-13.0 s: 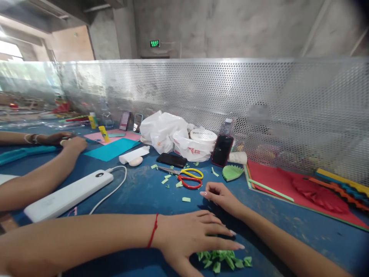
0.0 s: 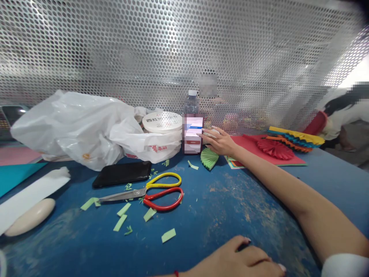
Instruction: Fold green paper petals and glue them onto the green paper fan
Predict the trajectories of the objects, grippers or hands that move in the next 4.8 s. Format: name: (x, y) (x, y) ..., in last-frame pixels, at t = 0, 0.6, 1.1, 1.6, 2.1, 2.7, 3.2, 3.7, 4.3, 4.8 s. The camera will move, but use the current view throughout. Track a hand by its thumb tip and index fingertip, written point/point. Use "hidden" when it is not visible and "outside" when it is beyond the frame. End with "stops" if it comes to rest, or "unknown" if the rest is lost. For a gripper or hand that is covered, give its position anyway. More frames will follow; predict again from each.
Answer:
left hand: outside outside outside outside outside outside outside outside outside/(275, 270) outside
right hand: (207, 145)/(198, 136) (212, 137)/(209, 125) (216, 130)/(214, 123) (216, 129)/(215, 124) (218, 129)/(218, 133) (215, 130)/(214, 132) (215, 131)/(210, 130) (210, 135)/(206, 127) (211, 135)/(214, 138) (200, 172)/(201, 159)

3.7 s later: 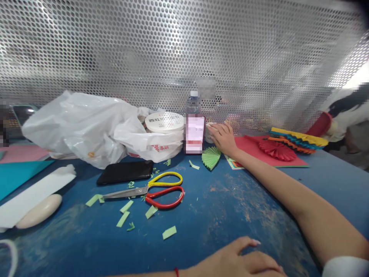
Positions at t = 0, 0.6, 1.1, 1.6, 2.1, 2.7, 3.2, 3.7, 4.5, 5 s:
green pleated paper fan: (211, 158) (211, 158) (208, 164) (209, 170) (210, 178) (207, 161) (201, 162) (204, 163) stops
left hand: outside outside/(273, 269) outside (229, 200)/(233, 197) (228, 193)/(209, 165) (217, 175)/(205, 167) (212, 174)/(202, 166) (216, 176)/(203, 163) (216, 178)/(206, 167) (218, 179)/(208, 169)
right hand: (211, 135)/(207, 127) (212, 136)/(215, 139) (200, 171)/(201, 159) (226, 172)/(230, 186) (203, 168)/(205, 166) (224, 161)/(219, 164) (218, 172)/(217, 165) (220, 167)/(220, 158) (218, 177)/(217, 176) (216, 177)/(216, 176)

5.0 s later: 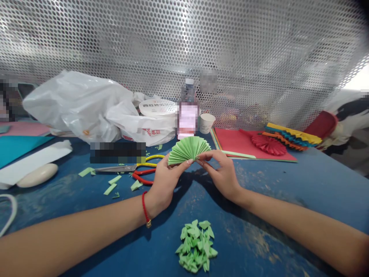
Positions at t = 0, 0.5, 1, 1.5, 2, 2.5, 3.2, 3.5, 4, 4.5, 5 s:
green pleated paper fan: (189, 150) (189, 151) (189, 152) (189, 153) (188, 151) (183, 143) (197, 144) (195, 146) (190, 143) (187, 148) (199, 168)
left hand: (196, 160)/(191, 152) (196, 161)/(191, 152) (196, 162)/(191, 154) (198, 163)/(193, 155) (199, 161)/(193, 151) (192, 154)/(185, 147) (200, 161)/(183, 143) (199, 160)/(189, 145) (196, 159)/(192, 155) (197, 158)/(194, 155) (208, 177)/(201, 179)
right hand: (198, 161)/(198, 160) (198, 161)/(197, 161) (197, 162)/(196, 163) (198, 160)/(197, 164) (205, 152)/(205, 154) (217, 141)/(211, 145) (208, 148)/(217, 145) (207, 149)/(217, 146) (206, 151)/(214, 148) (203, 155)/(212, 149) (181, 149)/(178, 149)

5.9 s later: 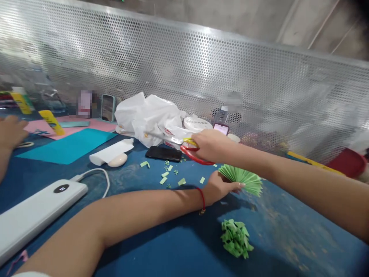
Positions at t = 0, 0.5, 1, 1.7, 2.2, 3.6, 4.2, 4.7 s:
green pleated paper fan: (242, 178) (231, 159) (220, 154) (221, 151) (223, 152) (222, 153) stops
scissors with red and yellow handles: (182, 145) (260, 178) (249, 180) (250, 181) (249, 182) (248, 182) (249, 184) (248, 185)
left hand: (249, 184)/(242, 187) (239, 166)/(235, 169) (221, 157)/(227, 163) (228, 156)/(226, 162) (229, 157)/(228, 163) (228, 158)/(227, 164) stops
right hand: (191, 153)/(202, 150) (253, 187)/(263, 190) (256, 190)/(252, 184) (257, 188)/(255, 184) (256, 189)/(254, 184) (257, 190)/(253, 186) (258, 192)/(254, 187) (257, 193)/(253, 188)

